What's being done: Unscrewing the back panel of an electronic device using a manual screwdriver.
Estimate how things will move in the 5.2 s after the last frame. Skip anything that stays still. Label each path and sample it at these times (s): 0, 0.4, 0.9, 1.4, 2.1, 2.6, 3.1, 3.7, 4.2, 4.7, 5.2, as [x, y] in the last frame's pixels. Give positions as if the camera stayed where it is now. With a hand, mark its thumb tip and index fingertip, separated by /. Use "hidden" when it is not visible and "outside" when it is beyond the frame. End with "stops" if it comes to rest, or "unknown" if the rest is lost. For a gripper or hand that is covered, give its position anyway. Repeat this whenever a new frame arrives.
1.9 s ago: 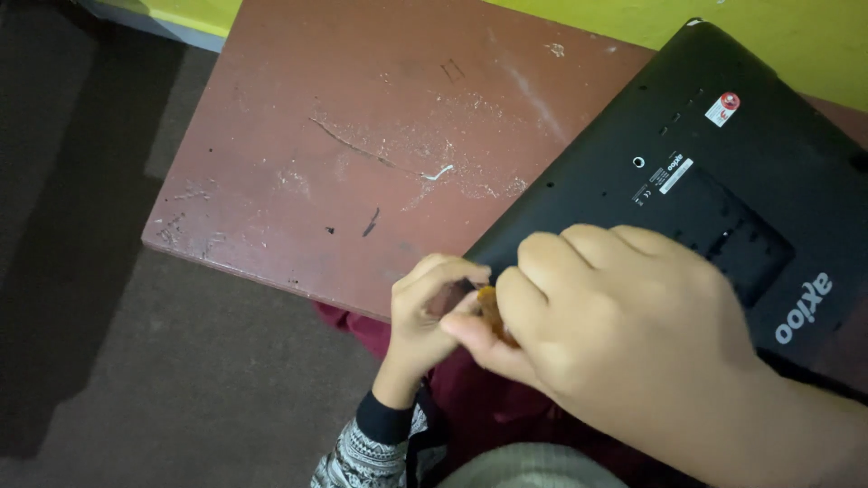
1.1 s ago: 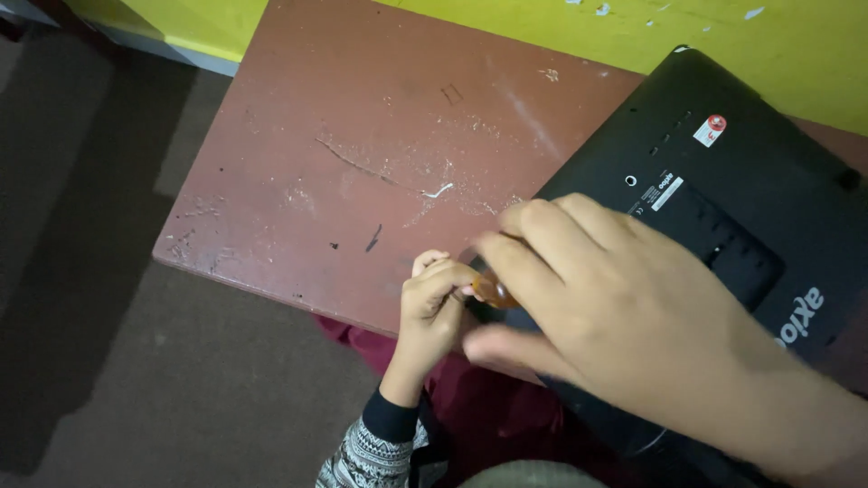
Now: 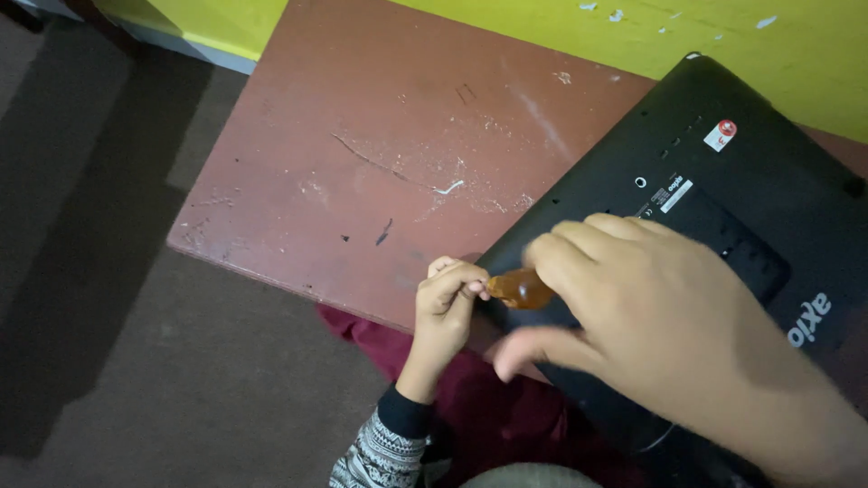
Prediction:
black Axioo all-in-one computer: [689, 252] [689, 252] [689, 252] [689, 252] [711, 261] [693, 268] [633, 233] [647, 228] stops
orange-handled screwdriver: [502, 286] [494, 287] [484, 289] [451, 285] [737, 348] [811, 451] [831, 296] [459, 249] [433, 258] [499, 235] [499, 240]
small black screw: [345, 239] [345, 239] [345, 239] [345, 239] [345, 239] [345, 239] [345, 239] [345, 239] [350, 240] [401, 229] [408, 231]
left hand: [479, 274]/[488, 293] [473, 279]/[488, 294] [450, 285]/[468, 298] [465, 294]/[458, 278] [508, 261]/[507, 208] [563, 220]/[573, 181] [559, 333]/[514, 281] [606, 420]/[577, 352] [599, 424]/[579, 353] [397, 274]/[397, 266] [394, 244]/[387, 242]
right hand: [488, 369]/[562, 289] [482, 263]/[558, 307] [519, 306]/[492, 269] [450, 298]/[438, 272] [611, 286]/[573, 291] [817, 398]/[825, 361] [801, 245]/[794, 208] [405, 240]/[396, 252] [380, 249]/[378, 258] [440, 225]/[436, 241] [443, 229]/[440, 245]

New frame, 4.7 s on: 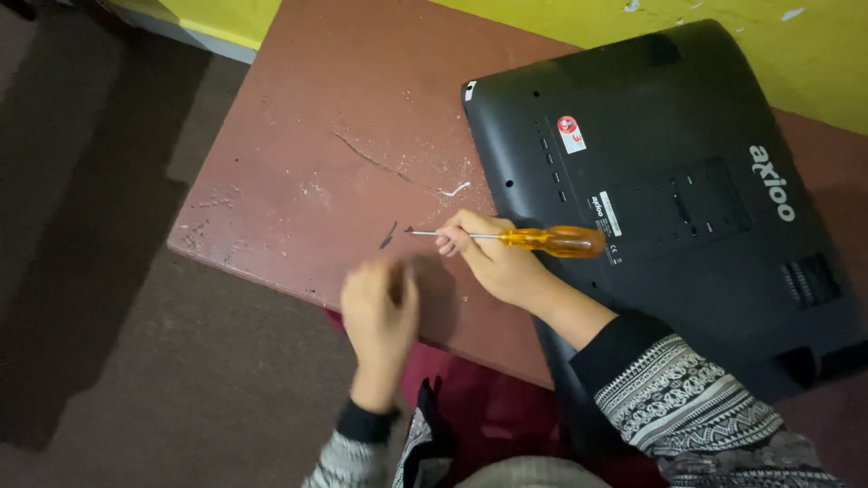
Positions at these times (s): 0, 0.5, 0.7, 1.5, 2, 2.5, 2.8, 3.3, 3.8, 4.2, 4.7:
orange-handled screwdriver: [510, 237] [510, 242] [532, 237] [680, 260] [652, 280] [656, 286] [647, 284] [659, 298] [687, 322] [660, 321] [655, 361]
small black screw: [408, 229] [416, 232] [433, 242] [504, 282] [503, 290] [508, 289] [505, 292] [515, 296] [584, 289] [568, 288] [562, 311]
left hand: [403, 274]/[403, 267] [400, 243]/[393, 241] [398, 243]/[389, 242] [508, 285]/[508, 281] [516, 292]/[497, 297] [517, 290]/[500, 293] [513, 290]/[501, 294] [534, 303]/[515, 287] [450, 317]/[463, 278] [459, 303]/[470, 279] [466, 303]/[476, 269]
right hand: [449, 227]/[445, 243] [452, 231]/[449, 247] [467, 228]/[460, 249] [602, 253]/[568, 278] [572, 272]/[553, 294] [573, 271]/[557, 296] [566, 274]/[549, 297] [543, 297]/[546, 303] [649, 313]/[636, 314] [616, 311]/[610, 316] [569, 326]/[598, 335]

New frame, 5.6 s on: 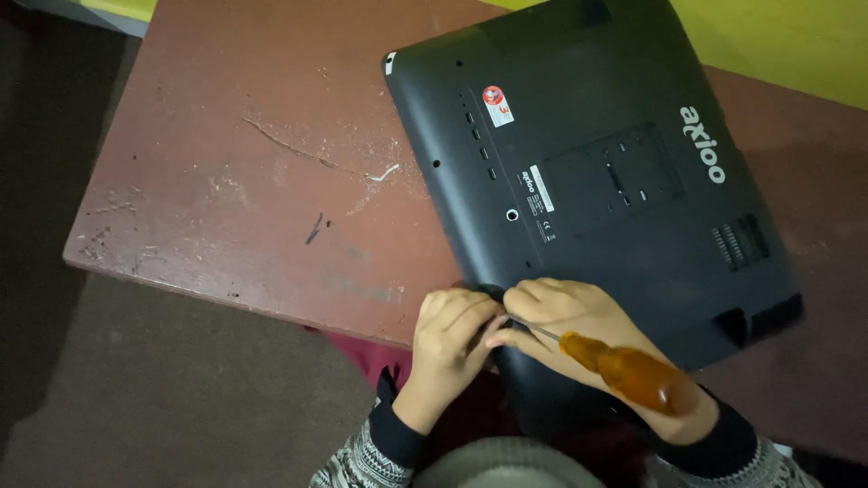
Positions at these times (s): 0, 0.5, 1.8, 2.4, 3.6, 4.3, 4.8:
orange-handled screwdriver: [575, 346] [538, 349] [532, 325] [525, 318] [566, 288] [570, 301] [576, 344]
right hand: [488, 341]/[529, 322] [479, 338]/[538, 345] [656, 366]/[620, 264] [610, 390]/[563, 329] [603, 325]/[616, 231] [557, 303]/[651, 333] [563, 363]/[608, 320]

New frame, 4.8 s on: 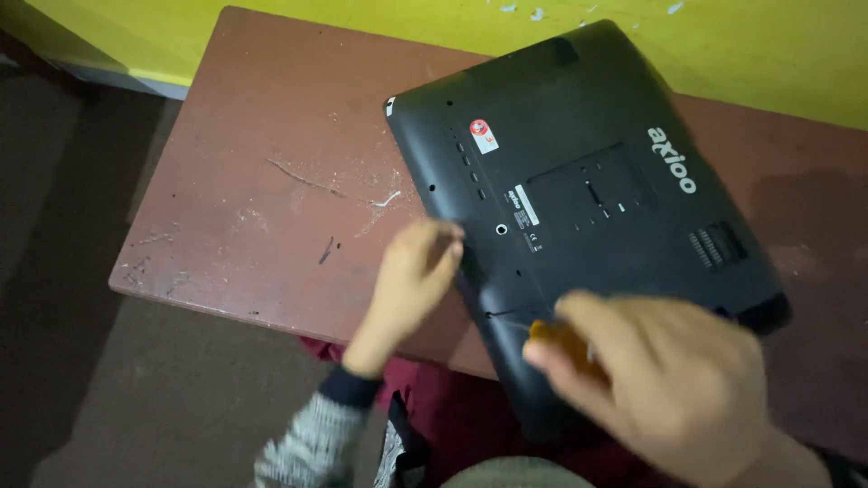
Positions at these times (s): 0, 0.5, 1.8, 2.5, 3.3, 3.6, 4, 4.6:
orange-handled screwdriver: [549, 336] [663, 252] [672, 256] [628, 278] [561, 395] [561, 372] [594, 393] [607, 386]
small black screw: [339, 245] hidden hidden hidden [429, 363] [429, 361] [430, 367] [431, 369]
left hand: [454, 240]/[462, 234] [475, 99]/[456, 62] [333, 252]/[318, 244] [332, 248]/[328, 257] [439, 365]/[441, 364] [439, 368]/[435, 361] [438, 372]/[432, 367] [444, 377]/[436, 377]
right hand: [537, 353]/[576, 314] [698, 306]/[716, 304] [795, 281]/[737, 274] [716, 322]/[691, 294] [576, 443]/[589, 400] [570, 386]/[561, 363] [641, 410]/[612, 383] [668, 396]/[634, 371]

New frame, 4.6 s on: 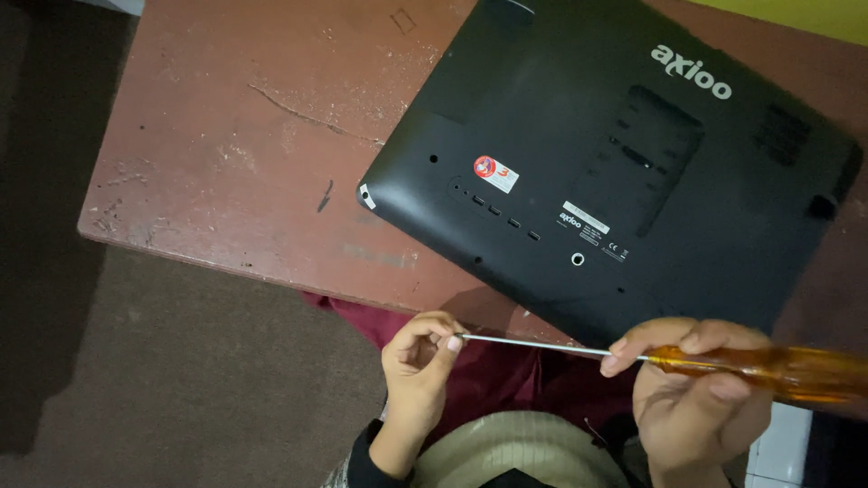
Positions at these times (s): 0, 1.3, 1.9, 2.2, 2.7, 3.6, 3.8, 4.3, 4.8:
orange-handled screwdriver: [658, 358] [548, 271] [531, 282] [526, 269] [518, 262] [520, 245] [503, 234] stops
small black screw: [461, 336] [464, 247] hidden hidden hidden hidden hidden hidden hidden
left hand: [461, 338]/[453, 338] [434, 301]/[427, 278] [486, 263]/[486, 266] [486, 267]/[494, 251] [479, 264]/[489, 246] [479, 251]/[487, 262] [477, 251]/[487, 262] [483, 255]/[488, 249] [464, 264]/[479, 272]
right hand: [740, 375]/[688, 342] [566, 287]/[528, 282] [486, 291]/[526, 281] [513, 277]/[493, 274] [482, 261]/[517, 266] [498, 258]/[495, 263] [508, 282]/[515, 223] [491, 218]/[593, 213] [552, 279]/[547, 315]

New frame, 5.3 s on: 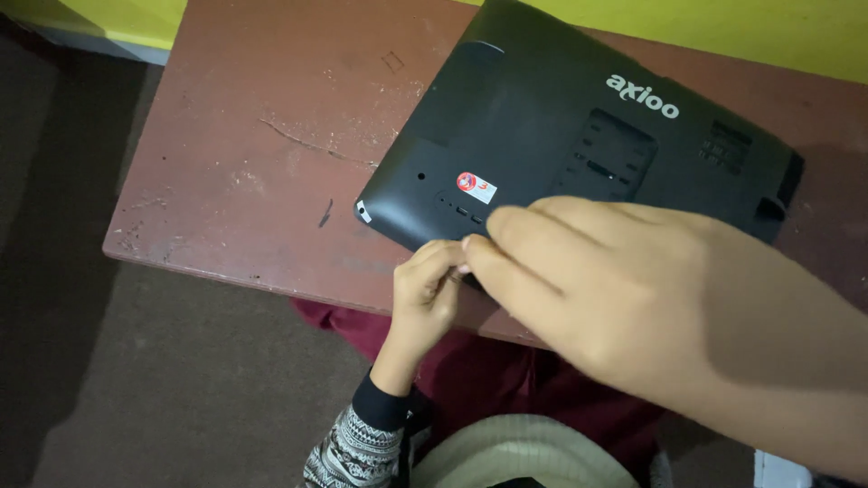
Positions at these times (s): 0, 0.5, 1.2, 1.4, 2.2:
left hand: [453, 262]/[467, 269] [461, 263]/[471, 259] [464, 264]/[468, 263] [465, 262]/[473, 260] [385, 204]/[383, 176]
right hand: [517, 247]/[514, 265] [441, 278]/[540, 238] [450, 242]/[548, 240] [479, 269]/[475, 202] outside

